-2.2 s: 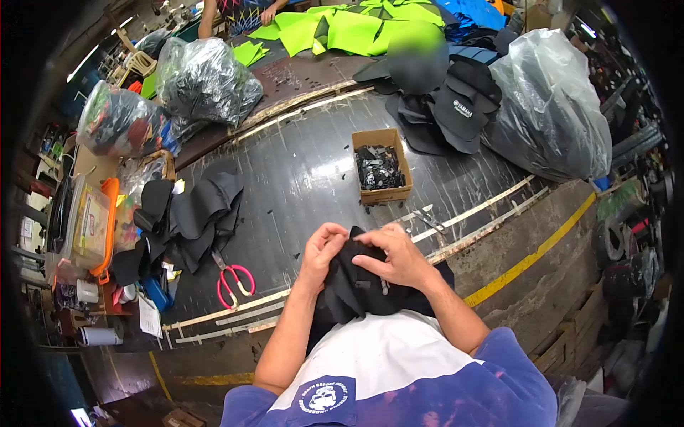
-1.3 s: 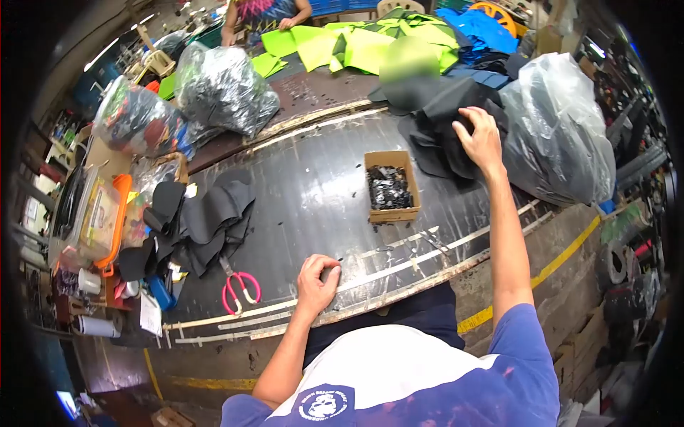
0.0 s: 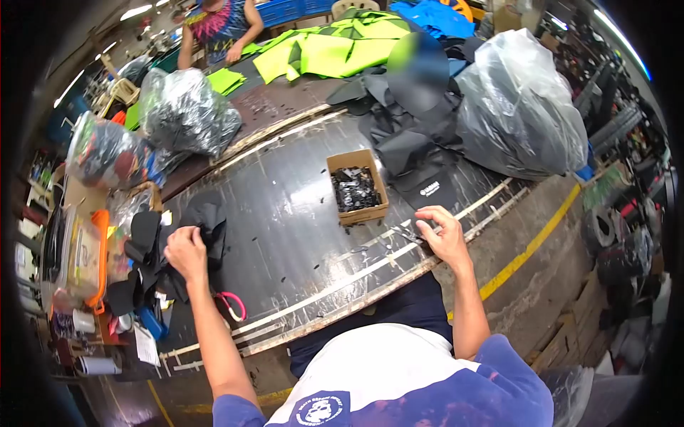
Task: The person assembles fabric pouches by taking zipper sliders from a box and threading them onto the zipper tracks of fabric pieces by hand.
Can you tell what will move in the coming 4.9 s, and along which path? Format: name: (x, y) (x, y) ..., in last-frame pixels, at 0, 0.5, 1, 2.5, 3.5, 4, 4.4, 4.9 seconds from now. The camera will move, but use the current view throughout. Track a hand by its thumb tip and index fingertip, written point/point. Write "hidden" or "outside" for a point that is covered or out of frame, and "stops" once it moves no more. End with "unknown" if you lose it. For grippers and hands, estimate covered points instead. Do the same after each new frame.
black Yamaha fabric pouch piece: hidden hidden (166, 251) (347, 295) (349, 284) (358, 302) stops
left hand: (197, 235)/(191, 229) (199, 239)/(194, 232) (165, 218)/(161, 231) (333, 269)/(325, 247) (340, 269)/(343, 261) (330, 269)/(332, 262) (341, 266)/(338, 261) (339, 264)/(339, 260)
right hand: (423, 223)/(421, 215) (430, 237)/(429, 225) (442, 242)/(441, 232) (378, 266)/(357, 258) (387, 260)/(374, 248) (354, 286)/(357, 267) (368, 283)/(382, 281) (412, 230)/(417, 222)

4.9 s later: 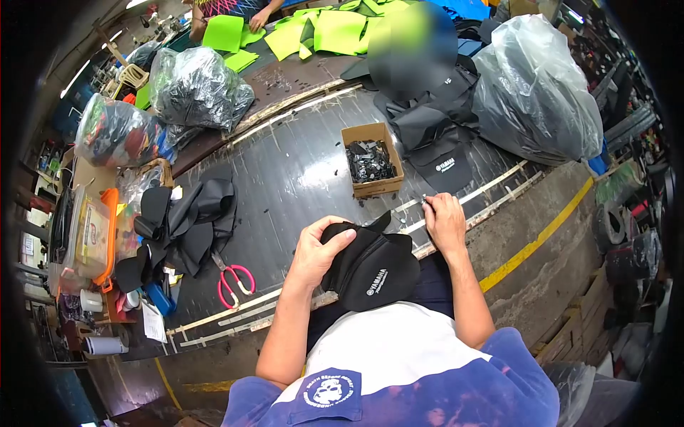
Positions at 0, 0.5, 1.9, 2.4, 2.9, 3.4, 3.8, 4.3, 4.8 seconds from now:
black Yamaha fabric pouch piece: (372, 269) (370, 270) (371, 276) (372, 276) (369, 277) (357, 271) (359, 272) stops
small metal thread snips: (426, 205) (369, 228) (370, 228) (371, 227) (412, 211) (417, 206) stops
left hand: (353, 234)/(352, 229) (356, 234)/(356, 230) (360, 237)/(360, 233) (362, 239)/(362, 234) (353, 241)/(357, 234) (328, 235)/(335, 226) (326, 233)/(328, 229) (344, 235)/(342, 232) (341, 231)/(338, 224)
right hand: (427, 205)/(432, 197) (382, 229)/(383, 225) (378, 235)/(384, 235) (378, 234)/(383, 235) (409, 211)/(416, 205) (356, 237)/(354, 216) (360, 238)/(362, 231) (357, 232)/(347, 212) (351, 225)/(351, 225)

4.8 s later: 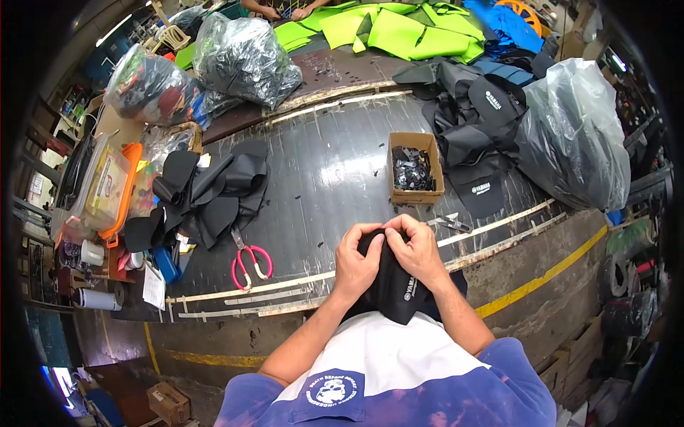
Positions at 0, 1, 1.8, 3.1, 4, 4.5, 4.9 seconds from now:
black Yamaha fabric pouch piece: (392, 280) (380, 273) (386, 266) (394, 269) stops
small black zipper slider: hidden hidden (389, 204) (390, 224) (388, 227) stops
left hand: (380, 235)/(377, 227) (366, 240)/(361, 237) (367, 232)/(366, 231) (386, 229)/(381, 229) (383, 233)/(386, 234) (382, 231)/(381, 229) (378, 228)/(381, 230)
right hand: (390, 231)/(389, 230) (401, 175)/(404, 165) (393, 211)/(394, 205) (396, 227)/(398, 222) (391, 231)/(393, 225) stops

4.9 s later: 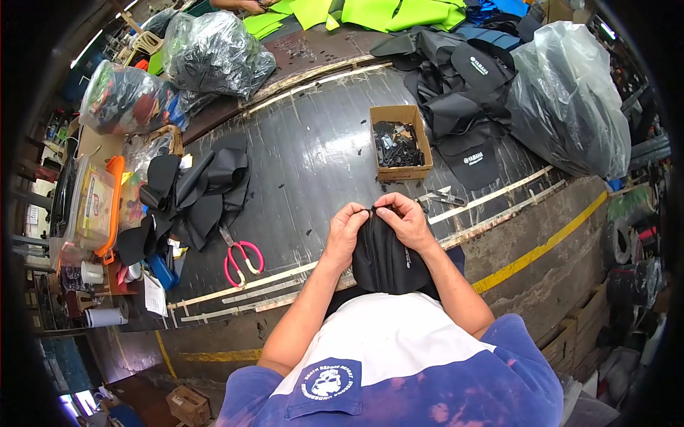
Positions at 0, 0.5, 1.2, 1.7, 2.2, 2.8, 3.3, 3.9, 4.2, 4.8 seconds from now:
black Yamaha fabric pouch piece: (387, 254) (387, 255) (386, 254) (385, 254) (384, 254) (385, 253) (386, 255) (380, 258) (360, 244) (367, 238)
small black zipper slider: (373, 209) (371, 212) (372, 212) (370, 211) (371, 211) (369, 213) (369, 213) (367, 228) hidden hidden
left hand: (365, 210)/(368, 212) (367, 213)/(367, 217) (371, 218)/(372, 220) (371, 217)/(368, 221) (370, 216)/(368, 221) (368, 219)/(369, 221) (367, 219)/(373, 220) (359, 213)/(366, 214) (348, 210)/(355, 213) (351, 220)/(339, 182)
right hand: (380, 211)/(376, 206) (378, 214)/(372, 210) (379, 210)/(373, 203) (376, 210)/(370, 206) (377, 211)/(371, 205) (375, 212)/(371, 209) (378, 213)/(377, 201) (373, 236)/(378, 229) (364, 242)/(375, 225) (369, 246)/(382, 234)

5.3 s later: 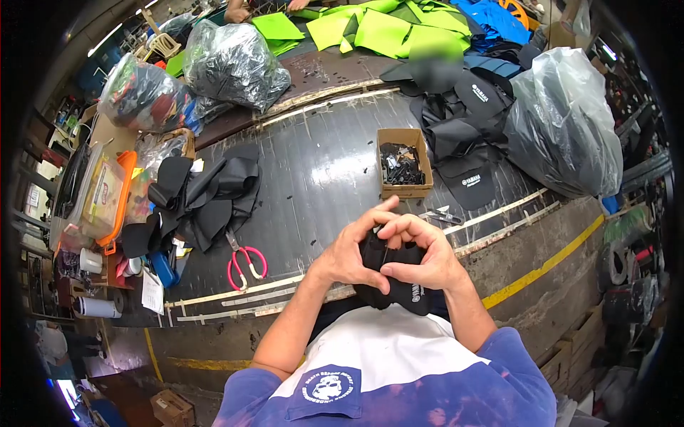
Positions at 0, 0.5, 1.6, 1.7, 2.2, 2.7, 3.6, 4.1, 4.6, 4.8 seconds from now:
black Yamaha fabric pouch piece: (392, 272) (392, 248) (385, 261) (385, 262) (377, 275) (380, 264) (381, 265) (375, 269) (380, 266) (380, 266)
small black zipper slider: hidden hidden hidden hidden (352, 287) (360, 272) hidden hidden hidden (359, 278)
left hand: (396, 292)/(392, 230) (404, 259)/(361, 228) (382, 271)/(354, 256) (384, 272)/(356, 256) (374, 247)/(368, 236) (377, 232)/(373, 229) (380, 243)/(374, 236) (384, 253)/(377, 248) (382, 242)/(376, 240) (380, 242)/(376, 241)
right hand: (386, 273)/(383, 236) (404, 252)/(406, 236) (391, 279)/(390, 261) (398, 271)/(390, 246) (389, 260)/(393, 254) (394, 228)/(399, 217) (400, 186)/(401, 182) (398, 176)/(399, 169) (399, 169)/(402, 164) (398, 165)/(403, 159)

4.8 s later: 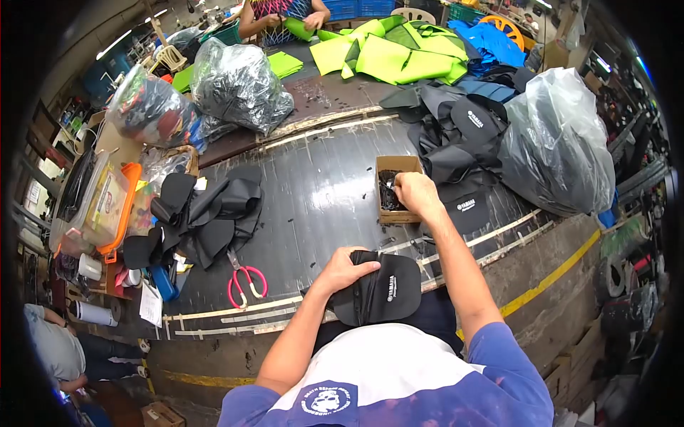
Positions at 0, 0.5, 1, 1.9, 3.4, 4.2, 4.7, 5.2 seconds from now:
small black zipper slider: hidden (404, 218) (392, 238) (381, 248) stops
right hand: (395, 191)/(400, 186) (410, 215)/(408, 203) (399, 238)/(397, 224) (389, 251)/(382, 236) (383, 254)/(379, 250) (383, 253)/(378, 250) (383, 255)/(377, 251) (384, 252)/(380, 246)

